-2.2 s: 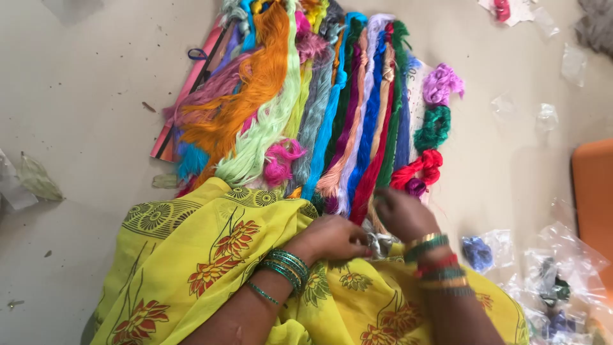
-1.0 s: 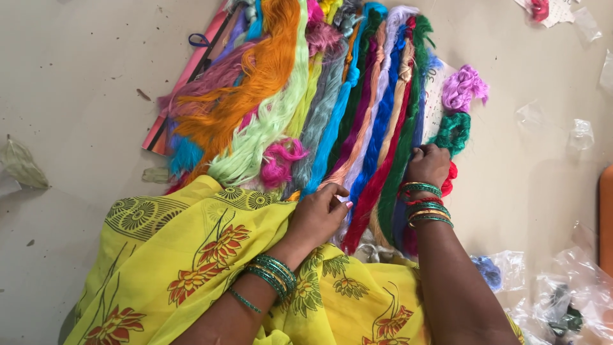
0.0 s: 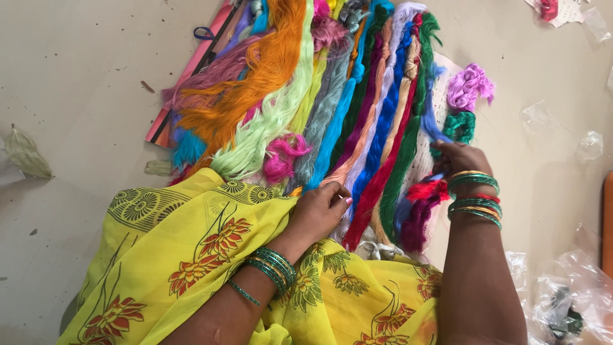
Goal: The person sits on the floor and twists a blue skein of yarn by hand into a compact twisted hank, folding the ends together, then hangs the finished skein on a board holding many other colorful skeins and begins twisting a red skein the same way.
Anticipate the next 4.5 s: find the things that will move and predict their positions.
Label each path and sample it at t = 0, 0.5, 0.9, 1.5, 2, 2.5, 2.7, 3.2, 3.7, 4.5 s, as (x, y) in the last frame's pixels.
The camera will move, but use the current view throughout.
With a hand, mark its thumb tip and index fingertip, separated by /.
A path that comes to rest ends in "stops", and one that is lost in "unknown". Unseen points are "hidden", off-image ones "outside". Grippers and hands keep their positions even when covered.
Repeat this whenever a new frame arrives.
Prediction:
cornflower blue thread skein: (441, 144) (496, 124) (394, 256) outside outside outside outside outside outside outside
left hand: (349, 200)/(347, 196) (363, 210)/(374, 208) (326, 187)/(373, 195) (361, 316)/(367, 313) outside/(364, 338) outside/(362, 343) (348, 323)/(354, 311) outside (354, 318)/(355, 307) (339, 304)/(343, 297)
right hand: (443, 137)/(439, 145) (520, 122)/(502, 124) (425, 279)/(410, 262) outside outside outside/(425, 343) outside outside/(390, 330) outside outside/(452, 341)

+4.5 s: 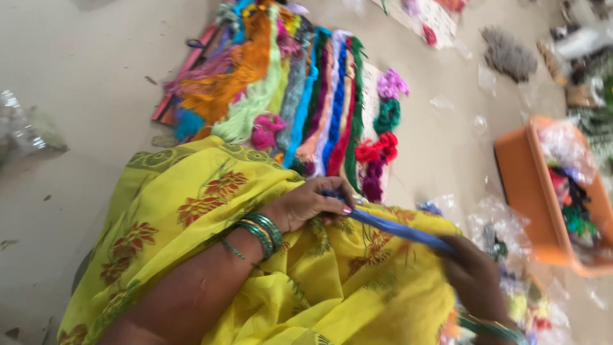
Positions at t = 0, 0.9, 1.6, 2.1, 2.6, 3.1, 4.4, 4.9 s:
cornflower blue thread skein: (407, 233) (426, 244) (434, 237) (443, 235) (419, 241) (445, 250) (416, 242) (436, 247)
left hand: (348, 208)/(350, 204) (362, 206)/(367, 196) (350, 181)/(352, 182) (357, 197)/(353, 190) (347, 188)/(345, 189) (353, 193)/(350, 189) (340, 184)/(340, 183) (346, 194)/(346, 188)
right hand: (447, 261)/(440, 240) (584, 53)/(555, 29) (501, 272)/(491, 256) (383, 212)/(383, 186) (492, 304)/(496, 281) (393, 219)/(388, 196) (491, 288)/(482, 278) (375, 229)/(392, 191)

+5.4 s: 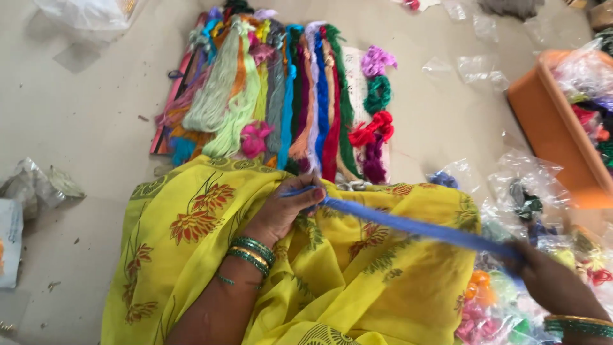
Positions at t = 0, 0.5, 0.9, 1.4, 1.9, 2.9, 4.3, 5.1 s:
cornflower blue thread skein: (412, 226) (425, 234) (388, 209) (394, 217) (380, 208) (387, 222) (393, 212) (400, 212)
left hand: (317, 193)/(319, 192) (324, 194)/(326, 193) (303, 180)/(307, 180) (318, 197)/(321, 192) (314, 187)/(315, 185) (317, 190)/(319, 189) (304, 176)/(305, 176) (298, 165)/(301, 169)
right hand: (515, 268)/(509, 251) (369, 228)/(386, 175) (455, 236)/(445, 216) (417, 232)/(422, 197) (457, 235)/(443, 215) (460, 232)/(451, 222) (501, 239)/(504, 210) (508, 267)/(505, 244)

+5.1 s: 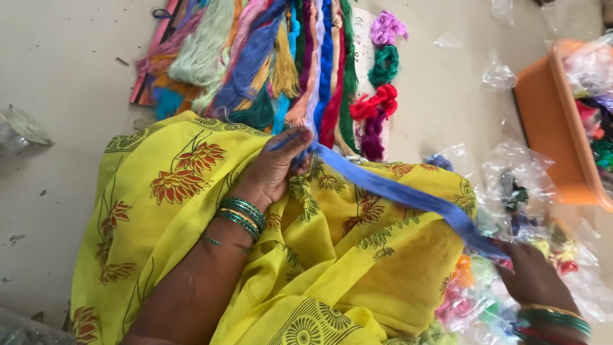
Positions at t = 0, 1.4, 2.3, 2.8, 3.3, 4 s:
cornflower blue thread skein: (402, 194) (373, 186) (397, 194) (362, 176) (401, 199) (396, 205)
left hand: (305, 132)/(307, 137) (316, 152)/(317, 150) (305, 146)/(307, 149) (304, 147)/(312, 146) (305, 148)/(311, 146) (309, 152)/(312, 149)
right hand: (496, 256)/(497, 235) (368, 182)/(367, 155) (491, 235)/(503, 209) (379, 189)/(362, 158) (480, 245)/(509, 206) (484, 230)/(482, 216)

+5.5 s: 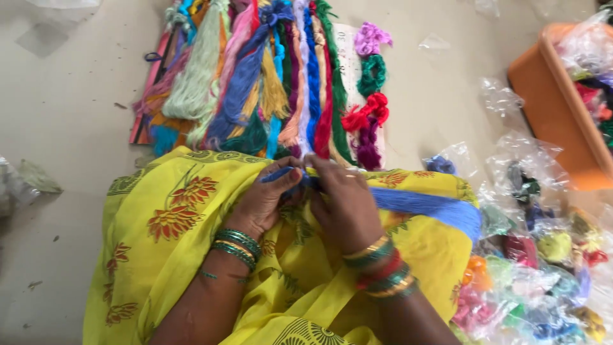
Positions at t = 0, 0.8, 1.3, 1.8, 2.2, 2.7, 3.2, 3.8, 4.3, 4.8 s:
cornflower blue thread skein: (393, 200) (384, 201) (360, 178) (371, 198) (350, 174) (376, 202) (409, 203) (370, 200) (392, 197) (385, 200)
left hand: (297, 170)/(298, 165) (288, 166)/(290, 169) (277, 156)/(281, 162) (285, 162)/(288, 164) (267, 153)/(270, 165) (279, 166)/(279, 166) (278, 163)/(279, 161) (274, 164)/(276, 160) (273, 162)/(275, 162) (275, 185)/(278, 180)
right hand: (324, 192)/(318, 152) (462, 211)/(464, 193) (400, 192)/(391, 178) (426, 206)/(419, 177) (377, 184)/(354, 164) (497, 225)/(504, 197) (324, 189)/(323, 174) (504, 230)/(497, 214) (342, 186)/(327, 157) (503, 258)/(507, 221)

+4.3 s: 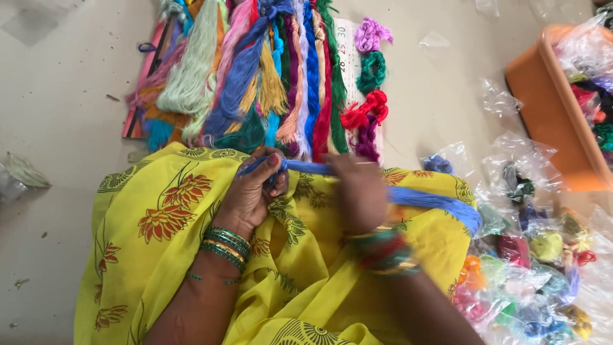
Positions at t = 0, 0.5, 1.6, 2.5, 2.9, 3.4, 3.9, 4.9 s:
cornflower blue thread skein: (395, 196) (386, 198) (406, 229) (391, 217) (373, 222) (394, 225) (342, 236) (354, 235)
left hand: (276, 157)/(278, 156) (276, 179)/(279, 174) (332, 234)/(323, 228) (322, 227)/(313, 220) (286, 214)/(281, 211) (325, 234)/(317, 228) (246, 220)/(246, 223) (245, 228)/(242, 224)
right hand: (345, 182)/(331, 153) (501, 258)/(506, 222) (464, 233)/(470, 198) (448, 227)/(449, 185) (419, 235)/(401, 219) (464, 230)/(460, 195) (453, 245)/(438, 227) (476, 236)/(461, 229)

